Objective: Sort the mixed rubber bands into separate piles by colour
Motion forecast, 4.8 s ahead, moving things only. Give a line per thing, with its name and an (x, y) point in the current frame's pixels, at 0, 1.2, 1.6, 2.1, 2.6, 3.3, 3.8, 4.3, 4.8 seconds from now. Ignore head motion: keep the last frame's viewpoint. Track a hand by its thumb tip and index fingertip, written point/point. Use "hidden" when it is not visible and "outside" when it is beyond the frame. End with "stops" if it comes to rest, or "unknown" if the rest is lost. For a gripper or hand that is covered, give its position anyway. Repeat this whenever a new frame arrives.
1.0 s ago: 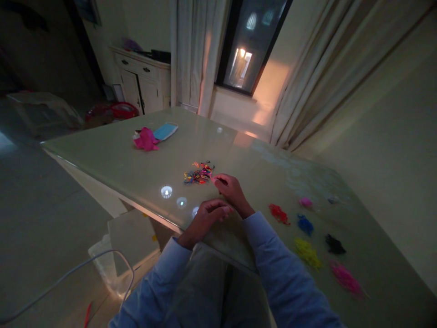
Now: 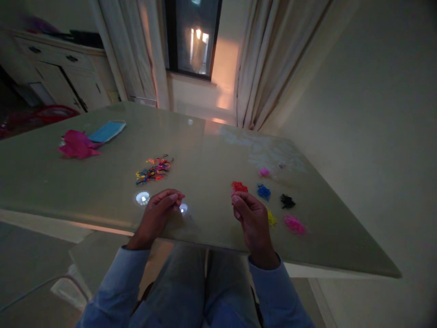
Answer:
pink rubber band: (234, 194) (305, 229) hidden hidden hidden hidden hidden hidden hidden
blue rubber band: hidden hidden hidden hidden hidden (136, 182) (158, 186) (216, 188) (247, 183)
left hand: (179, 195)/(181, 197) (183, 195)/(179, 197) (182, 195)/(181, 196) (186, 195)/(188, 199) (137, 185)/(139, 181) (132, 182)/(135, 185) (154, 181)/(155, 190) (214, 181)/(210, 192) (246, 177)/(243, 186)
right hand: (234, 196)/(232, 198) (310, 227)/(303, 225) (253, 219)/(247, 218) (214, 210)/(210, 210) (214, 212)/(210, 211) (214, 212)/(210, 211) (214, 212)/(209, 211) (214, 212)/(208, 213) (214, 215)/(208, 216)

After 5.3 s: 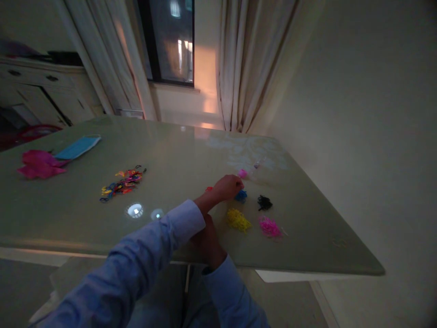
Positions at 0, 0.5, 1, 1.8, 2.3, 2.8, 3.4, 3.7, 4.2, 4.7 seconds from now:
black rubber band: (145, 170) (145, 170) (145, 170) (145, 170) (148, 171) (148, 171) (147, 176) (158, 186) (213, 221) (257, 217)
left hand: (242, 186)/(241, 193) (206, 188)/(209, 188) (159, 210)/(165, 210) (154, 202)/(161, 203) (155, 202)/(162, 202) (153, 200)/(160, 202) (151, 200)/(158, 201) (150, 199)/(157, 201) stops
right hand: (185, 225)/(179, 224) (184, 224)/(174, 220) (179, 222)/(175, 222) (150, 174)/(145, 171) (150, 169)/(151, 172) (150, 169)/(151, 173) (151, 177)/(151, 182) (162, 189)/(163, 194) (219, 223)/(217, 226) (262, 219)/(262, 219)

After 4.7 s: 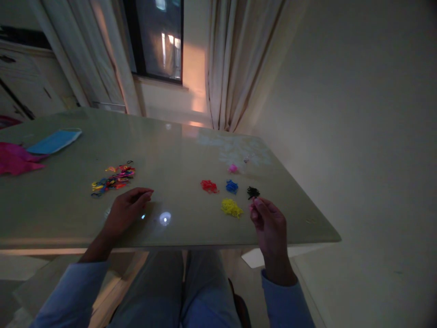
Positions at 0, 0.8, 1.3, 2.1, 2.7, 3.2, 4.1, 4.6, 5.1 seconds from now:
black rubber band: (251, 200) (257, 189) hidden hidden hidden hidden hidden hidden hidden
yellow rubber band: hidden hidden hidden hidden hidden (82, 177) (189, 186) (230, 199) hidden
left hand: (152, 193)/(152, 193) (152, 195)/(151, 194) (153, 193)/(152, 194) (133, 193)/(138, 192) (90, 183)/(97, 184) (82, 176)/(85, 182) (190, 186)/(188, 194) (228, 196)/(228, 200) (229, 197)/(232, 202)
right hand: (256, 201)/(255, 202) (261, 191)/(258, 194) (252, 190)/(249, 194) (194, 213)/(193, 219) (195, 213)/(193, 211) (195, 213)/(193, 211) (196, 214)/(191, 212) (193, 224)/(187, 220) (195, 223)/(186, 218)

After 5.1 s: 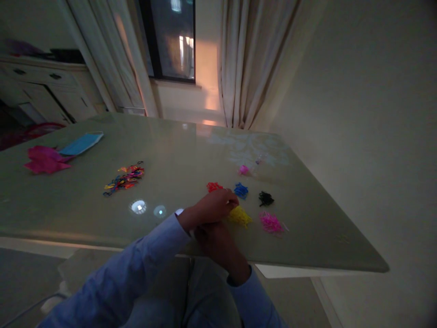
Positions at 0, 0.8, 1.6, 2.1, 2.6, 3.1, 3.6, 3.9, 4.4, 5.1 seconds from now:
black rubber band: hidden hidden (139, 175) (141, 175) (159, 184) (215, 199) (257, 207) (274, 197) (269, 196) hidden
left hand: (234, 204)/(238, 209) (164, 202)/(169, 203) (168, 211)/(172, 213) (169, 207)/(174, 210) (162, 202)/(169, 203) (160, 201)/(164, 200) stops
right hand: (197, 229)/(187, 223) (193, 214)/(191, 215) (141, 177)/(143, 182) (145, 177)/(144, 180) (155, 190)/(159, 190) (210, 205)/(213, 209) (259, 208)/(263, 209) (273, 199)/(275, 199) (273, 198)/(270, 198) (192, 222)/(188, 220)

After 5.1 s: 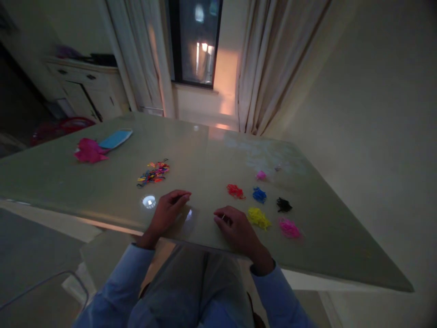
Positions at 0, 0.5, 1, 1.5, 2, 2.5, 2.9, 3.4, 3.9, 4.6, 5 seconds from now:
red rubber band: hidden hidden hidden hidden (157, 173) (192, 184) (217, 187) (238, 188) (239, 192) hidden hidden
left hand: (190, 196)/(190, 196) (160, 185)/(164, 181) (159, 179)/(159, 181) (159, 180)/(159, 181) (156, 177)/(159, 179) (190, 185)/(190, 190) (217, 190)/(213, 196) (239, 188)/(236, 191) (238, 193)/(240, 196) (184, 201)/(191, 200) (178, 200)/(186, 198)
right hand: (217, 219)/(213, 217) (218, 218)/(215, 218) (218, 218)/(215, 218) (218, 218)/(215, 218) (218, 218)/(215, 218) (218, 219)/(215, 219) (219, 219)/(215, 219) (219, 220)/(213, 218) (220, 221)/(213, 219) (218, 217)/(215, 218) (193, 192)/(191, 189)

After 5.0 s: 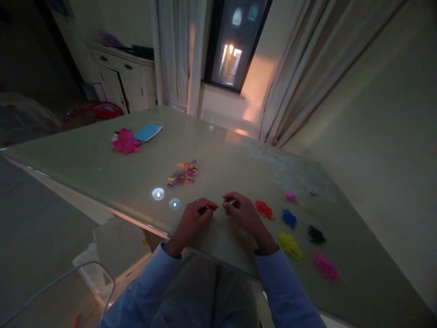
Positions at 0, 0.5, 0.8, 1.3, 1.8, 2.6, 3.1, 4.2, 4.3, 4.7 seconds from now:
red rubber band: hidden hidden (196, 167) (201, 169) (209, 169) (278, 214) (271, 209) hidden hidden hidden
left hand: (210, 209)/(218, 209) (210, 210)/(219, 211) (210, 210)/(218, 210) (210, 208)/(217, 210) (209, 207)/(216, 208) (211, 205)/(214, 204) (210, 204)/(212, 203) (192, 185)/(197, 180) (187, 177)/(189, 175) (186, 174)/(186, 176)
right hand: (224, 203)/(221, 198) (202, 169)/(197, 170) (198, 168)/(196, 172) (203, 168)/(200, 172) (209, 168)/(207, 174) (282, 211)/(277, 216) (273, 209)/(268, 212) (251, 235)/(246, 237) stops

